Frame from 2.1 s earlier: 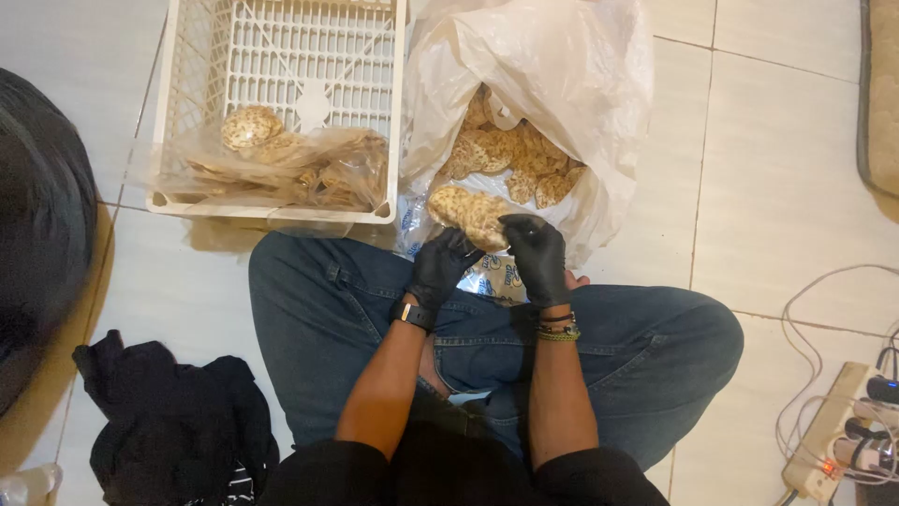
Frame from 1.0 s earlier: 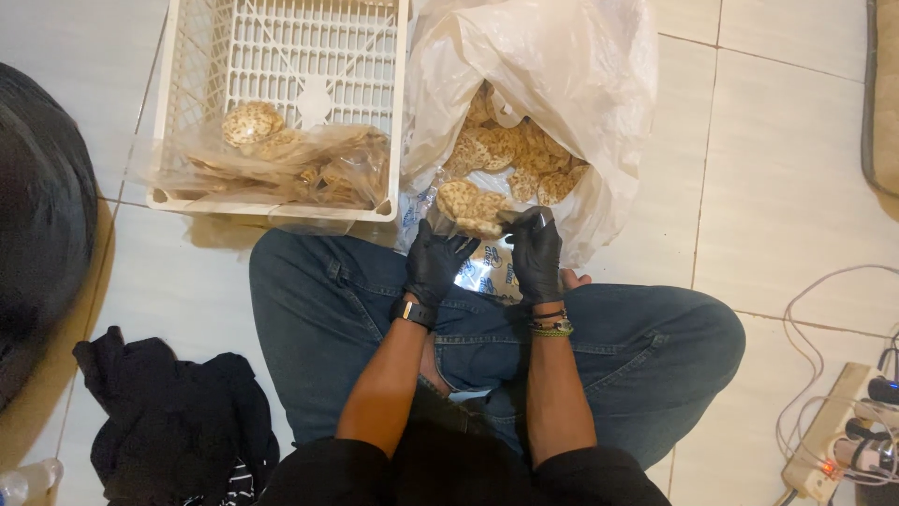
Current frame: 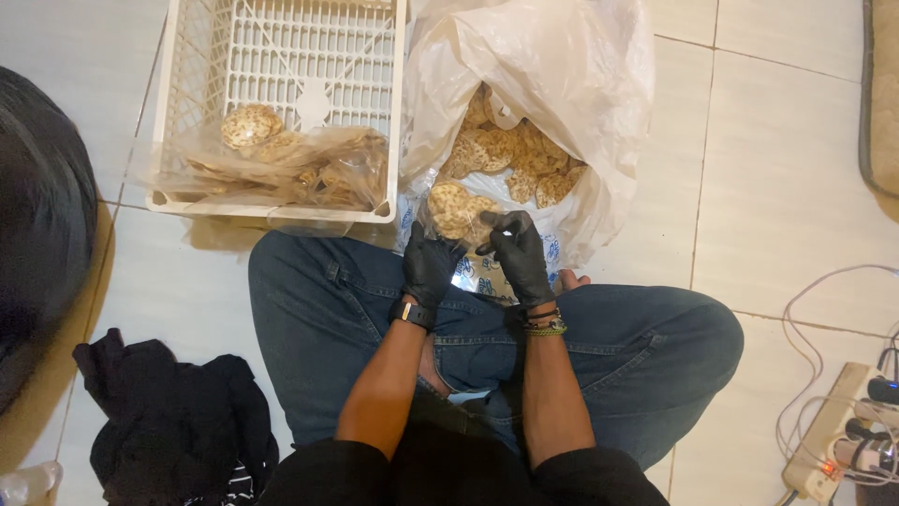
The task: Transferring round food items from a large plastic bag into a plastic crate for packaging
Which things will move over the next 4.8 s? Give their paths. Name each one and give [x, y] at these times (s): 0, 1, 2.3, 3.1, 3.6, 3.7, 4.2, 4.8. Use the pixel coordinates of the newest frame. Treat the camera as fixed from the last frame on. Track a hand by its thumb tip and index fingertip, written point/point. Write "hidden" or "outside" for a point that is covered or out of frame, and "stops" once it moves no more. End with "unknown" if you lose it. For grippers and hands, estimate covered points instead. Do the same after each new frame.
left hand: [417, 220]/[438, 211] [442, 221]/[416, 216] [442, 214]/[451, 208] [424, 214]/[432, 205] stops
right hand: [491, 231]/[499, 227] [462, 246]/[461, 239] [452, 243]/[452, 230] [532, 225]/[566, 192] [536, 198]/[545, 195] [552, 184]/[558, 181] [491, 218]/[497, 199] [483, 220]/[493, 192]

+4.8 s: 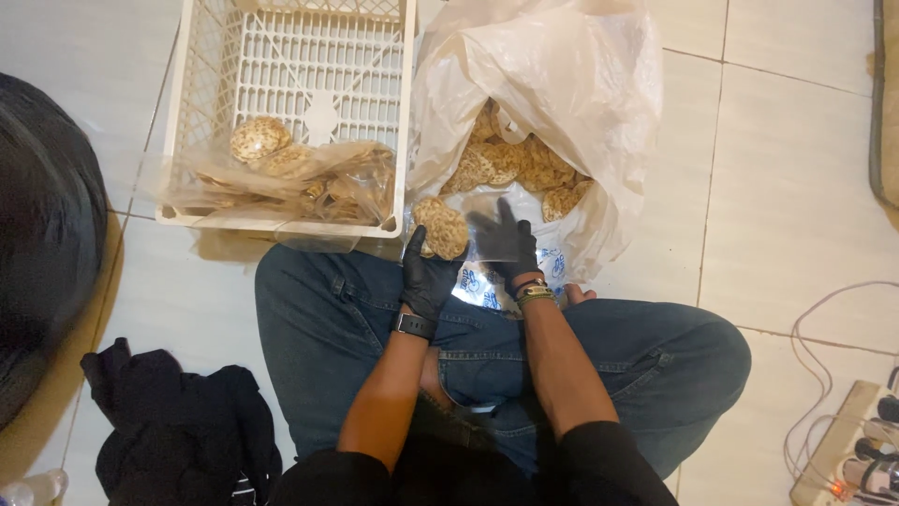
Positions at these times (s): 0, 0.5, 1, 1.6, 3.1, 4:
round speckled chip: hidden [523, 206] [540, 233] [491, 232] [472, 224] hidden
right hand: [484, 232]/[496, 204] [528, 206]/[535, 206] [556, 233]/[561, 218] [513, 239]/[517, 216] [498, 226]/[488, 234] [504, 227]/[494, 228]

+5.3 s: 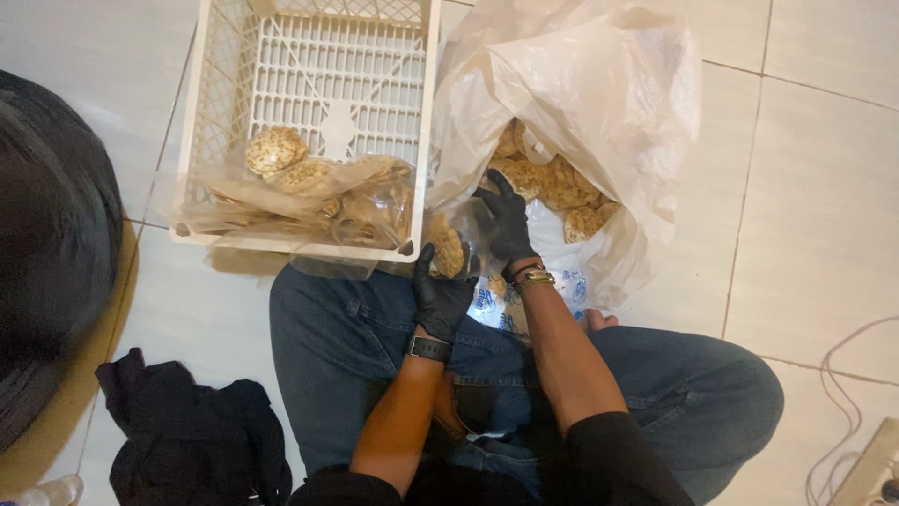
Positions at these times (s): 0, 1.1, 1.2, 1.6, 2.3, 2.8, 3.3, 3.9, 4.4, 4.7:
clear pouch of round chips: [448, 245] [460, 240] [459, 240] [462, 239] [462, 238] [469, 241] [462, 242] [462, 241] [471, 245] [469, 244]
round speckled chip: hidden [518, 232] [519, 231] [518, 235] [569, 239] [528, 251] [544, 251] [552, 257] [515, 253] [486, 245]
left hand: [433, 241]/[447, 235] [445, 242]/[457, 237] [447, 240]/[459, 235] [452, 241]/[465, 233] [454, 240]/[467, 233] [465, 243]/[476, 237] [449, 239]/[466, 232] [449, 236]/[464, 232] [465, 246]/[477, 241] [460, 242]/[473, 237]
right hand: [475, 202]/[469, 185] [522, 232]/[529, 224] [523, 231]/[530, 225] [519, 233]/[528, 227] [585, 241]/[598, 235] [538, 252]/[551, 247] [556, 257]/[557, 243] [564, 266]/[578, 240] [529, 263]/[539, 252] [538, 244]/[538, 241]

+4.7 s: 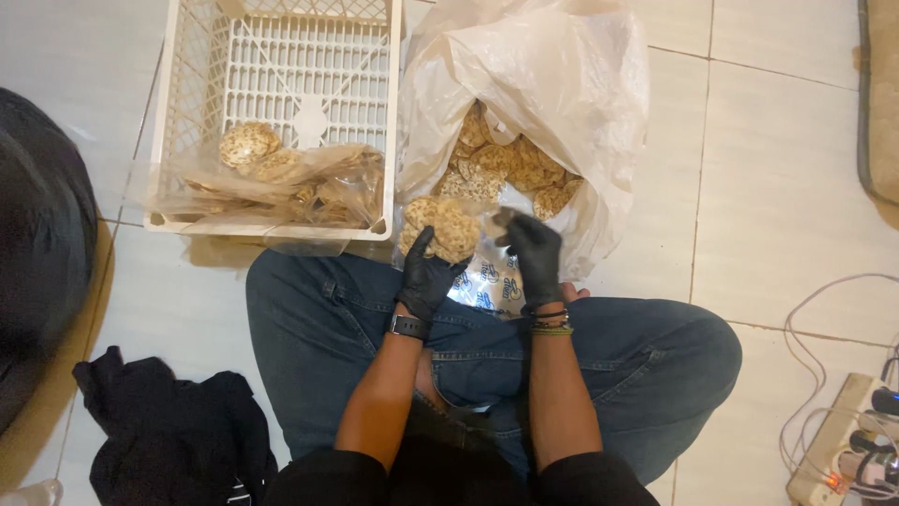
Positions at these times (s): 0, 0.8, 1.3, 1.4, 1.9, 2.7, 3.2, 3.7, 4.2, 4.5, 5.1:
clear pouch of round chips: [441, 228] [436, 224] [436, 226] [436, 226] [437, 225] [439, 226] [444, 225] [440, 226] [438, 230] [463, 257] [479, 240]
round speckled chip: hidden hidden [539, 214] [532, 218] [545, 210] [496, 212] [468, 213] [451, 216] hidden hidden hidden
left hand: [432, 225]/[445, 221] [427, 222]/[438, 216] [430, 224]/[443, 217] [431, 224]/[443, 218] [430, 225]/[444, 218] [440, 229]/[446, 222] [449, 234]/[456, 230] [425, 224]/[443, 221] [426, 221]/[436, 217] [461, 236]/[475, 239] [466, 239]/[457, 219]
right hand: [503, 217]/[503, 215] [489, 240]/[492, 227] [552, 217]/[558, 209] [541, 218]/[553, 210] [552, 217]/[563, 217] [507, 218]/[520, 203] [496, 217]/[491, 216] [539, 212]/[554, 208] [552, 209]/[546, 201] [456, 269]/[460, 211] [484, 225]/[497, 206]

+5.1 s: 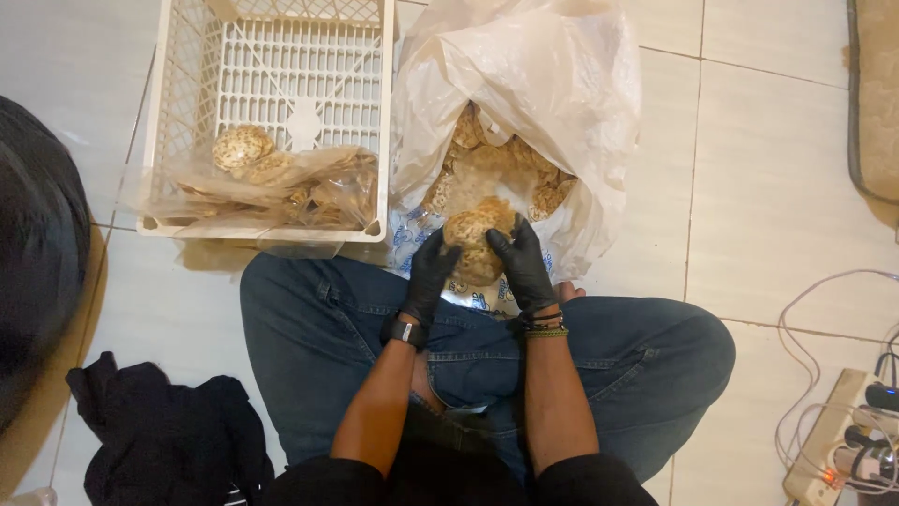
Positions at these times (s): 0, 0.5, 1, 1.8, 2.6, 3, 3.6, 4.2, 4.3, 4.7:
clear pouch of round chips: [476, 242] [473, 253] [476, 265] [470, 265] [471, 239] [478, 166] [382, 140] [362, 154] [363, 151] [353, 147]
left hand: [463, 241]/[454, 222] [471, 247]/[465, 228] [469, 252]/[466, 235] [442, 241]/[439, 233] [466, 245]/[453, 214] [364, 203]/[350, 177] [326, 147]/[277, 96] [337, 129]/[342, 122] [352, 140]/[350, 138] [349, 135]/[332, 110]
right hand: [481, 227]/[494, 208] [481, 226]/[488, 213] [495, 219]/[487, 213] [490, 237]/[495, 239] [470, 247]/[483, 214] [500, 147]/[534, 120] [393, 135]/[389, 111] [359, 125]/[355, 122] [379, 144]/[370, 132] [377, 150]/[357, 119]

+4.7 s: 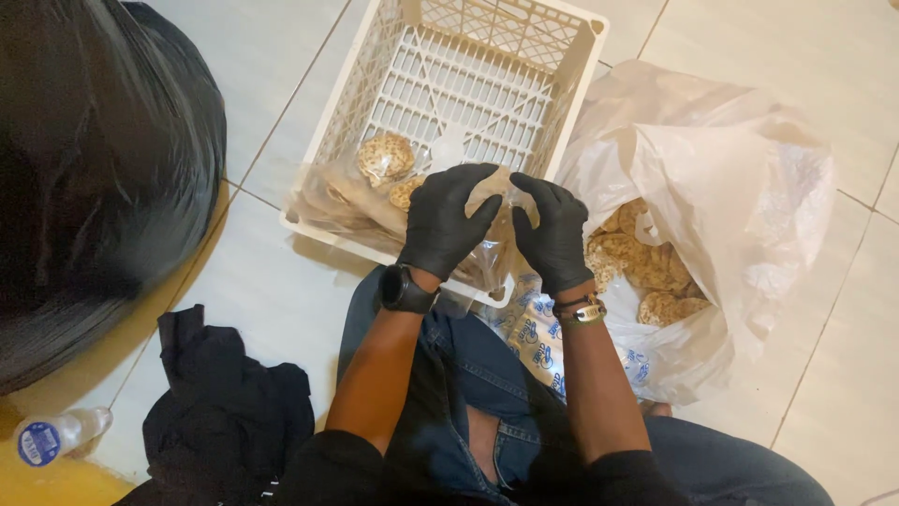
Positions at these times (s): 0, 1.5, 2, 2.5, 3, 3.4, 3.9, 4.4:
empty clear plastic pouch: hidden hidden [588, 351] [588, 339] [584, 331] [578, 335] [572, 333] [570, 356]
left hand: [503, 194]/[497, 164] [561, 373]/[573, 346] [562, 370]/[577, 342] [571, 343]/[566, 324] [564, 339]/[573, 338] [587, 355]/[575, 321] [573, 335]/[558, 310] [569, 340]/[571, 320]
right hand: [517, 209]/[513, 176] [616, 339]/[620, 325] [594, 346]/[605, 334] [594, 336]/[613, 305] [598, 323]/[611, 297] [601, 313]/[590, 311] [561, 327]/[584, 317] [581, 320]/[575, 315]

